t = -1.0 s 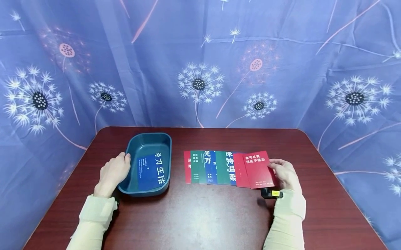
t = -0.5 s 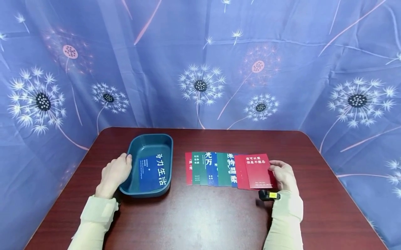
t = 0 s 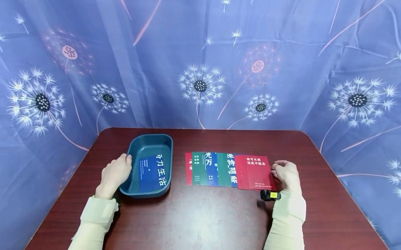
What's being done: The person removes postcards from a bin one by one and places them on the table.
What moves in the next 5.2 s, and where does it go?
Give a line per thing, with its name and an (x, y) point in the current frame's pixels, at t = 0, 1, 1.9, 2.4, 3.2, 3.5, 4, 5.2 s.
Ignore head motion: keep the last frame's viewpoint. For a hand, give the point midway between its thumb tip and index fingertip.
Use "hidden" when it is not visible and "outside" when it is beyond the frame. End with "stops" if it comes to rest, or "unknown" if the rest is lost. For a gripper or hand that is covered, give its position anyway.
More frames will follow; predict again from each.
blue postcard with large white characters: (153, 172) (153, 172) (153, 172) (148, 174) (143, 172) (141, 170) (142, 165) (191, 149)
right hand: (276, 166) (224, 142) (148, 154) (154, 156) (151, 162) (149, 164) (149, 158) (200, 144)

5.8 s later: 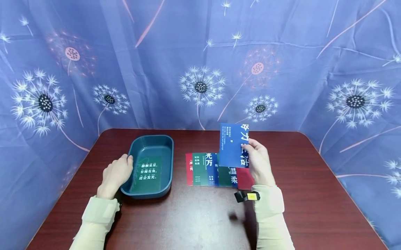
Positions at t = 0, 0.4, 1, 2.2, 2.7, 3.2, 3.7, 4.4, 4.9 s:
blue postcard with large white characters: (234, 146) (258, 152) (271, 167) (268, 173) stops
right hand: (243, 143) (269, 148) (282, 162) (282, 167) (283, 161) (258, 146) (222, 146) (172, 157) (149, 162)

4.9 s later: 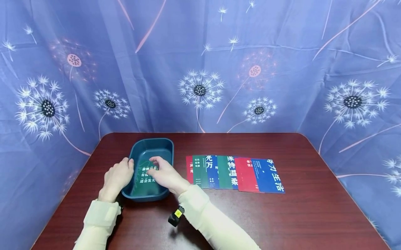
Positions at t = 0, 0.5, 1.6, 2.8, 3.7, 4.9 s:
green postcard with three centered lines of text: (148, 175) (146, 176) (143, 170) (150, 162) (199, 147) (273, 161)
right hand: (150, 165) (156, 159) (152, 167) (164, 156) (209, 144) (286, 158)

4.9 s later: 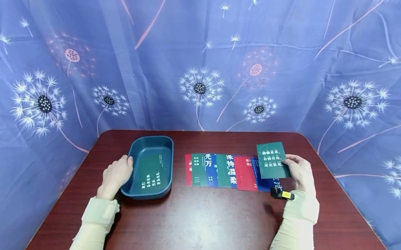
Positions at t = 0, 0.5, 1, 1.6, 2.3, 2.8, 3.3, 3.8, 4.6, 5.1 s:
green postcard with three centered lines of text: (273, 160) (275, 169) (274, 173) stops
right hand: (285, 158) (288, 168) (289, 171) (294, 169) (281, 152) (230, 140) (171, 149) (147, 151) (149, 157) (157, 154)

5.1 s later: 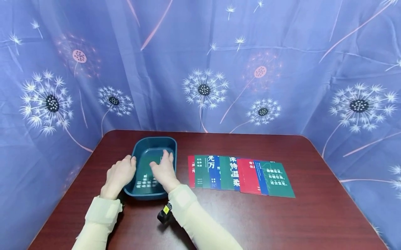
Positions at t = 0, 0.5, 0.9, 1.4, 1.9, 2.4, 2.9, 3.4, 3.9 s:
green postcard with four sideways lines of text: (150, 173) (147, 173) (147, 169) (152, 164) (162, 152) (185, 152) (211, 148) (239, 149) (273, 160)
right hand: (160, 155) (156, 159) (156, 161) (160, 153) (172, 145) (194, 144) (222, 139) (251, 140) (285, 152)

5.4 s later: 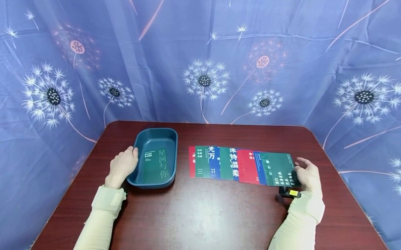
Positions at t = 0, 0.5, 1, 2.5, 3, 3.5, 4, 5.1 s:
green postcard with large outlined characters: (156, 164) (156, 164) (156, 164) (156, 164) (156, 164) (156, 164) (156, 164) (148, 162)
right hand: (298, 164) (300, 161) (297, 149) (234, 136) (190, 142) (167, 147) (156, 146) (158, 154)

